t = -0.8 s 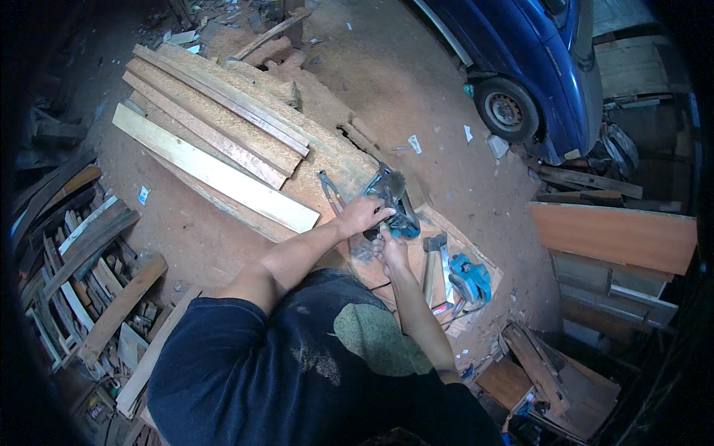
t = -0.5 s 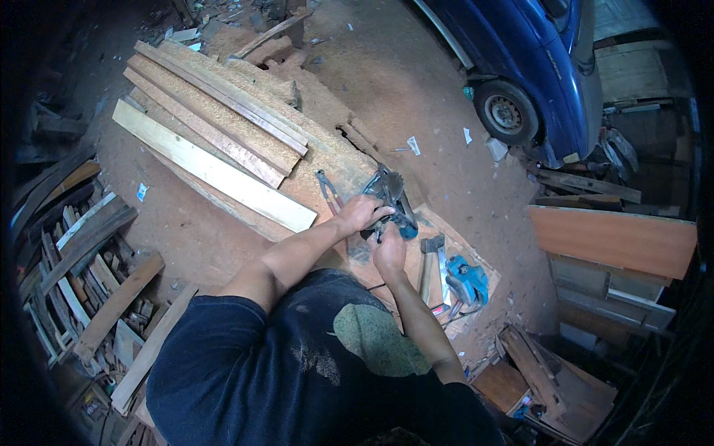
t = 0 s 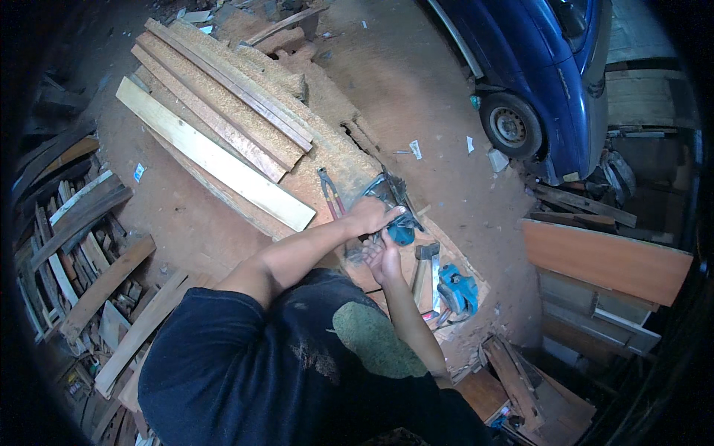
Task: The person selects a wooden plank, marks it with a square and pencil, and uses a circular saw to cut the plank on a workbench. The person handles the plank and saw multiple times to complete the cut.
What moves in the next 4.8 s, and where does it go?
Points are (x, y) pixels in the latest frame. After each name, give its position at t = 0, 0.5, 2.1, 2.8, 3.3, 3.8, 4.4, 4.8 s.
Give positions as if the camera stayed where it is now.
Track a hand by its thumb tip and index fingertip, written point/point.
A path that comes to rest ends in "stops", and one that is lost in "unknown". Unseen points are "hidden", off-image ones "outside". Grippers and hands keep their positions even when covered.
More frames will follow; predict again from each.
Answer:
left hand: (403, 210)/(376, 217) (389, 223)/(374, 222) (395, 196)/(375, 202) (383, 222)/(365, 217) (413, 199)/(376, 207) (414, 193)/(401, 205) (402, 192)/(391, 199) (332, 200)/(317, 191)
right hand: (386, 230)/(374, 236) (373, 238)/(380, 233) (367, 243)/(374, 251) (372, 245)/(381, 247) (372, 247)/(388, 242) (374, 247)/(390, 240) (374, 242)/(395, 237) (376, 229)/(377, 240)

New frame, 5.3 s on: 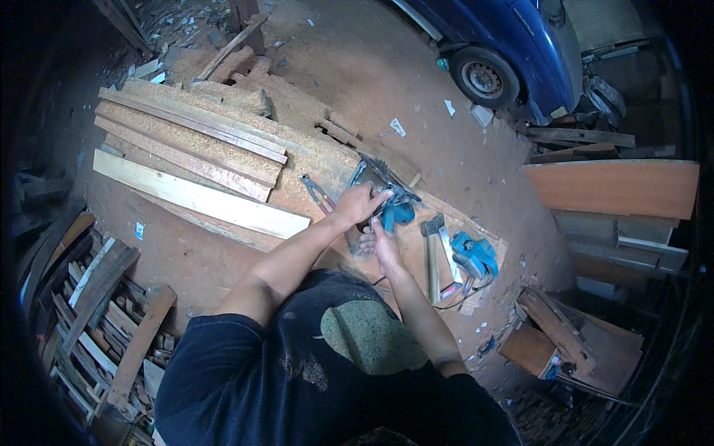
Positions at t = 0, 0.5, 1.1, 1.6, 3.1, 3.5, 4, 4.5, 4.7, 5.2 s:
red-handled pliers: (318, 195) (318, 195) (318, 195) (324, 201) (273, 235) (277, 249) (379, 267) (451, 282) (452, 277) hidden
left hand: (391, 194)/(371, 196) (394, 184)/(368, 198) (321, 209)/(310, 211) (330, 198)/(316, 207) (268, 222)/(269, 230) (271, 236)/(270, 245) (349, 260)/(345, 262) (347, 377)/(341, 377) (358, 380)/(355, 383) outside
right hand: (376, 218)/(366, 230) (372, 223)/(373, 234) (372, 220)/(376, 236) (363, 223)/(377, 233) (364, 216)/(366, 231) (364, 215)/(360, 229) (357, 266)/(348, 265) (442, 284)/(448, 276) (421, 269)/(428, 256) (311, 263)/(307, 241)

